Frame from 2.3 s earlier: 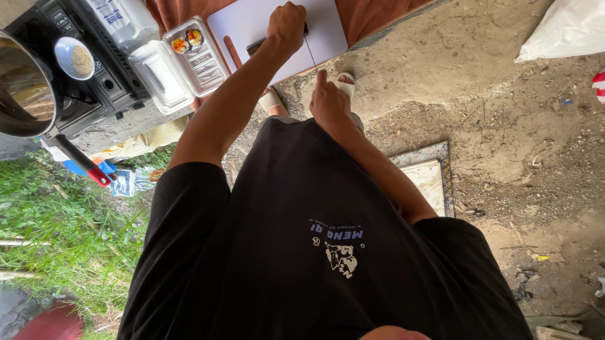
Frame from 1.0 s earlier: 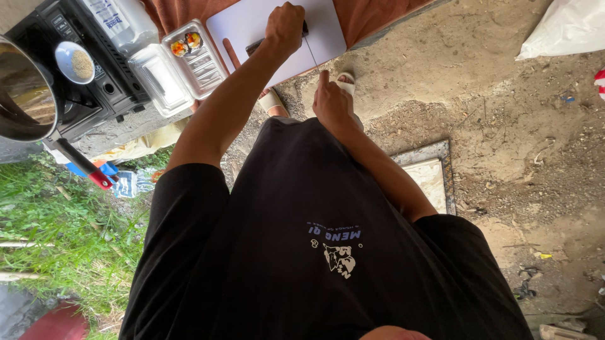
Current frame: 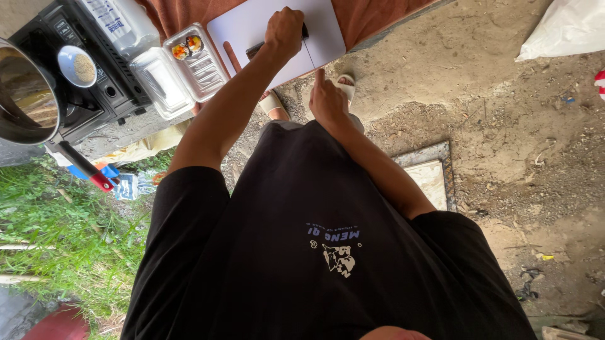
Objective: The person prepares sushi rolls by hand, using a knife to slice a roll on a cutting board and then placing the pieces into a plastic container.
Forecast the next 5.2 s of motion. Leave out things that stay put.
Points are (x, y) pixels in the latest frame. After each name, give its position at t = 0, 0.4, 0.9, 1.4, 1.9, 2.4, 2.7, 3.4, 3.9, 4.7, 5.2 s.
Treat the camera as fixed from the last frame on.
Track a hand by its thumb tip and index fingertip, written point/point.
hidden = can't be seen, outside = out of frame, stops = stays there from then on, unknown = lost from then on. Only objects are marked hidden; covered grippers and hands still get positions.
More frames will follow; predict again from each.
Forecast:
left hand: (293, 38)/(292, 26) (293, 42)/(293, 29) (292, 39)/(294, 21) (295, 47)/(294, 24) (293, 45)/(290, 33) (293, 45)/(292, 33) (294, 44)/(293, 32) (293, 44)/(293, 33) (295, 46)/(295, 32) (296, 47)/(296, 26) (295, 51)/(292, 32)
right hand: (314, 89)/(320, 76) (307, 77)/(314, 59) (315, 85)/(322, 64) (313, 88)/(320, 71) (313, 90)/(320, 71) (312, 93)/(320, 81) (310, 90)/(318, 74) (313, 90)/(321, 73) (309, 80)/(316, 63) (310, 75)/(316, 66) (309, 82)/(316, 75)

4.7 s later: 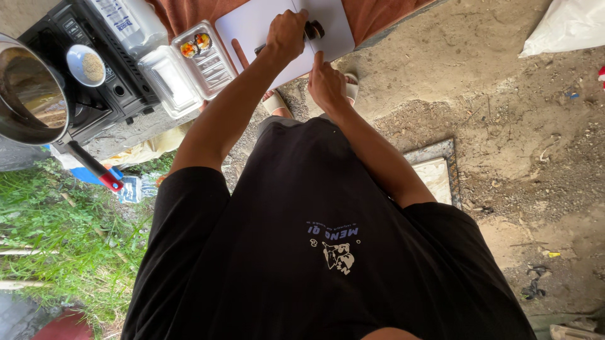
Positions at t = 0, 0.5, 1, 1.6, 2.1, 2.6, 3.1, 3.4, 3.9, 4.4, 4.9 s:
kitchen knife: (313, 46) (310, 54) (311, 55) (310, 56) (309, 52) (310, 54) (311, 53) (313, 53) (310, 57) stops
right hand: (313, 70)/(319, 60) (312, 77)/(319, 70) (311, 82)/(320, 70) (311, 85)/(318, 69) (310, 82)/(320, 63) (311, 82)/(318, 68) (311, 81)/(320, 63) (313, 81)/(320, 69) (313, 82)/(319, 69) (312, 87)/(319, 72) (313, 88)/(319, 78)

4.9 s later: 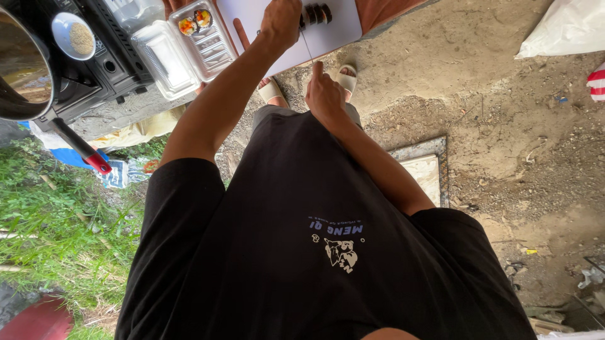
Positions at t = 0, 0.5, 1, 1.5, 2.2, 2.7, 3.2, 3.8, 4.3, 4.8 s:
kitchen knife: (309, 52) (309, 51) (310, 51) (303, 37) (310, 43) (303, 46) (302, 46) (303, 47) (304, 50) (306, 56)
right hand: (310, 79)/(317, 70) (311, 82)/(319, 63) (312, 82)/(320, 67) (301, 62)/(309, 47) (311, 71)/(317, 58) (305, 72)/(312, 65) (305, 72)/(312, 64) (306, 75)/(314, 60) (306, 86)/(314, 67) (312, 90)/(319, 75)

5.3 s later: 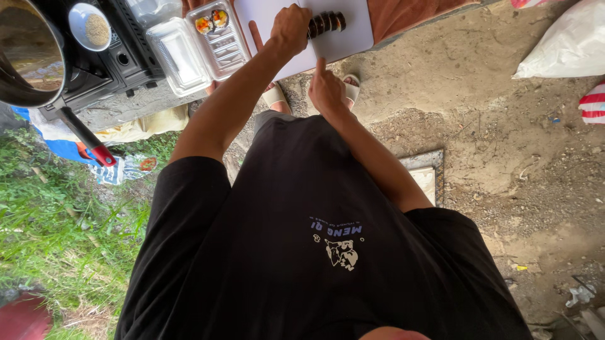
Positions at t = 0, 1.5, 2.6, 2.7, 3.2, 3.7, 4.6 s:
left hand: (299, 37)/(301, 22) (294, 36)/(298, 12) (299, 41)/(303, 0) (300, 42)/(298, 10) (295, 40)/(294, 26) (295, 39)/(295, 27) (295, 39)/(295, 30)
right hand: (315, 77)/(321, 64) (318, 78)/(325, 67) (321, 87)/(327, 78) (320, 88)/(325, 78) (321, 89)/(327, 79) (316, 84)/(323, 73) (317, 93)/(326, 76)

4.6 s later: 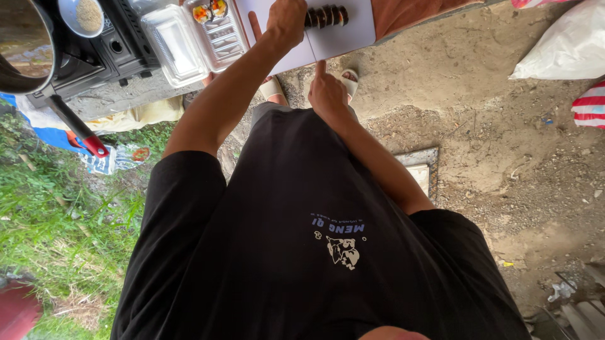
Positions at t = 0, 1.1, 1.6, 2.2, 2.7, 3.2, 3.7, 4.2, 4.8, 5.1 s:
kitchen knife: (313, 51) (309, 39) (325, 74) (308, 53) (308, 53) (308, 53) (305, 44) (303, 43) (302, 35) (310, 54)
left hand: (291, 28)/(291, 18) (292, 28)/(291, 13) (297, 38)/(296, 1) (284, 29)/(285, 9) (284, 24)/(284, 9) (286, 23)/(287, 7) (285, 25)/(286, 15) (285, 27)/(286, 15) (288, 27)/(288, 15) (288, 28)/(289, 11)
right hand: (313, 85)/(322, 67) (308, 67)/(316, 53) (333, 107)/(339, 98) (312, 84)/(320, 70) (312, 84)/(320, 69) (311, 83)/(318, 72) (305, 79)/(313, 58) (305, 76)/(313, 56) (300, 63)/(309, 46) (312, 83)/(320, 68)

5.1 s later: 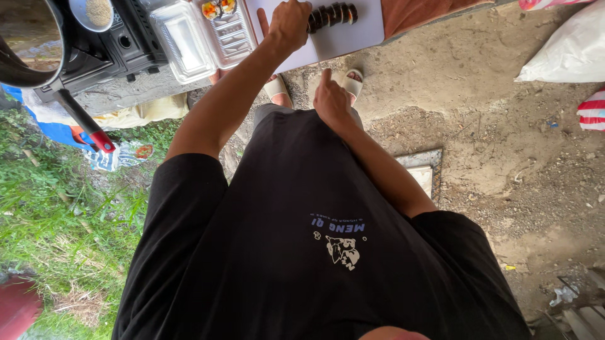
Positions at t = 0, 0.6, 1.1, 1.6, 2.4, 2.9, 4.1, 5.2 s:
kitchen knife: (319, 58) (316, 55) (316, 53) (317, 53) (311, 42) (314, 52) (318, 59) (319, 54)
left hand: (298, 31)/(300, 15) (299, 35)/(298, 8) (304, 34)/(294, 15) (301, 30)/(296, 18) (293, 28)/(294, 19) (298, 32)/(296, 20) (301, 39)/(302, 10) (301, 31)/(293, 25)
right hand: (319, 87)/(328, 72) (318, 88)/(327, 72) (317, 85)/(325, 74) (318, 86)/(326, 75) (311, 75)/(319, 55) (313, 82)/(322, 66) (322, 91)/(329, 78) (321, 86)/(329, 71)

